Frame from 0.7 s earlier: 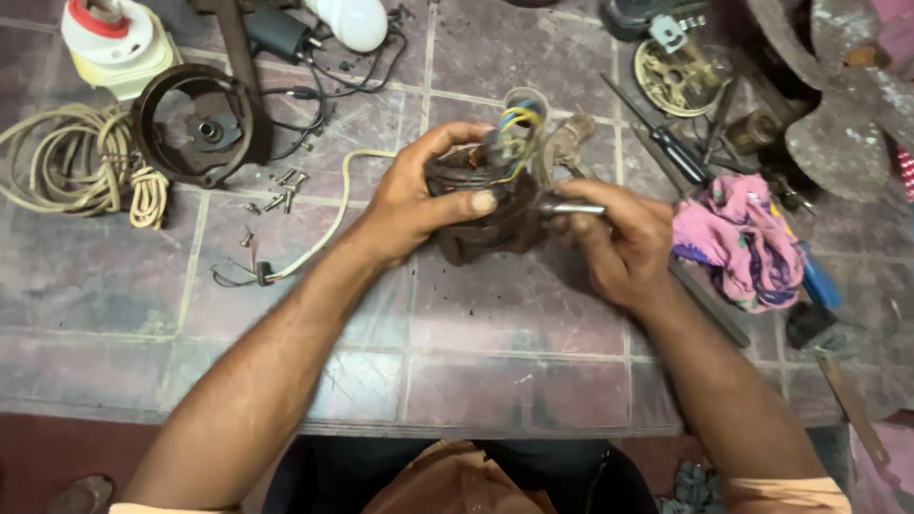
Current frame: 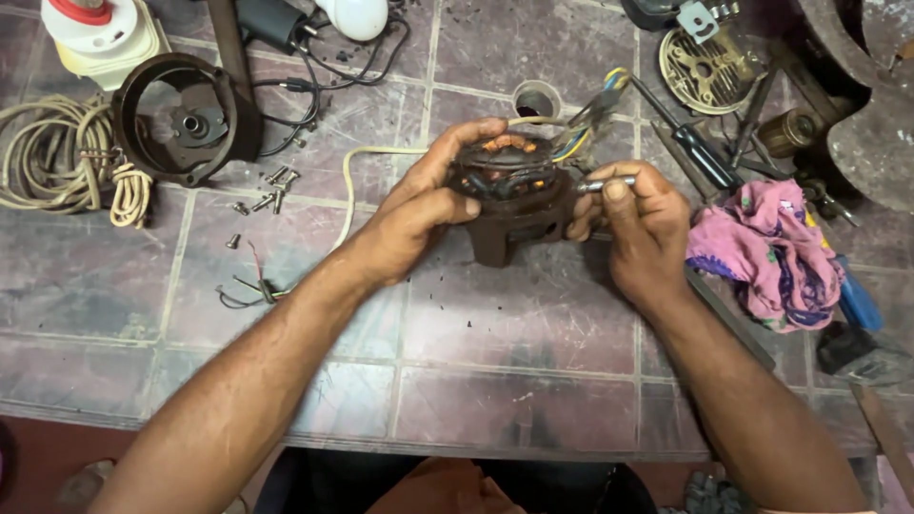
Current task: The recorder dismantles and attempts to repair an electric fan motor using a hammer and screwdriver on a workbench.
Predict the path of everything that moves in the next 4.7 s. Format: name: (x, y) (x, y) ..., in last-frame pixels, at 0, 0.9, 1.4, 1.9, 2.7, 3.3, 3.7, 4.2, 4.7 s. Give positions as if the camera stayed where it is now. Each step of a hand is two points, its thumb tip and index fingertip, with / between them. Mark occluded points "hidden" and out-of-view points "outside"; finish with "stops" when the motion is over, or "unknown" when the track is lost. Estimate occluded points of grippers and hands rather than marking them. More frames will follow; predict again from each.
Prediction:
fan motor with copper windings and attached cord: (514, 193) (527, 184) (517, 174) (516, 174) (515, 174) (511, 176) (511, 178) (507, 194) (506, 196)
left hand: (468, 213)/(504, 126) (486, 178)/(497, 122) (465, 148)/(484, 118) (465, 144)/(483, 117) (469, 160)/(469, 125) (516, 262)/(474, 120) (504, 238)/(469, 130) (495, 231)/(457, 140) (504, 242)/(461, 145)
right hand: (610, 183)/(592, 181) (601, 185)/(594, 171) (599, 190)/(594, 188) (602, 193)/(595, 194) (595, 194)/(591, 191) (557, 227)/(580, 177) (553, 230)/(581, 179) (548, 250)/(592, 209) (551, 256)/(615, 190)

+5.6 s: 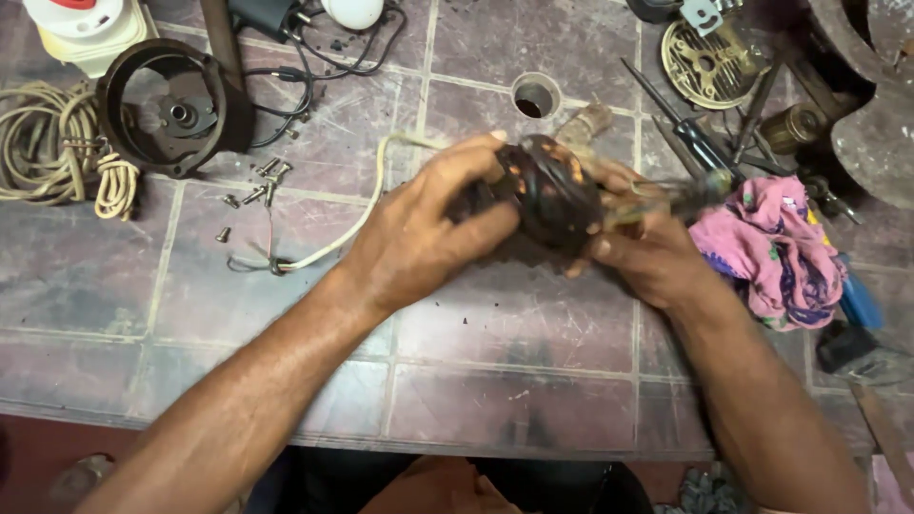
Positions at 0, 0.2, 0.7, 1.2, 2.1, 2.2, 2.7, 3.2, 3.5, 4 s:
fan motor with copper windings and attached cord: (543, 197) (551, 224) (522, 238) (515, 241) (509, 252) (510, 252) (522, 234) (529, 222) (531, 221) (531, 212)
left hand: (501, 228)/(512, 207) (488, 223)/(497, 218) (481, 223)/(499, 156) (492, 227)/(497, 169) (490, 221)/(501, 167) (488, 221)/(499, 166) (488, 232)/(499, 157) (499, 250)/(496, 157) (500, 251)/(495, 156) (505, 257)/(495, 140)
right hand: (591, 243)/(571, 171) (569, 288)/(560, 156) (529, 292)/(589, 190) (514, 306)/(585, 199) (504, 313)/(582, 223) (508, 316)/(588, 224) (527, 300)/(594, 192) (539, 265)/(605, 159) (541, 274)/(605, 150) (536, 258)/(593, 151)

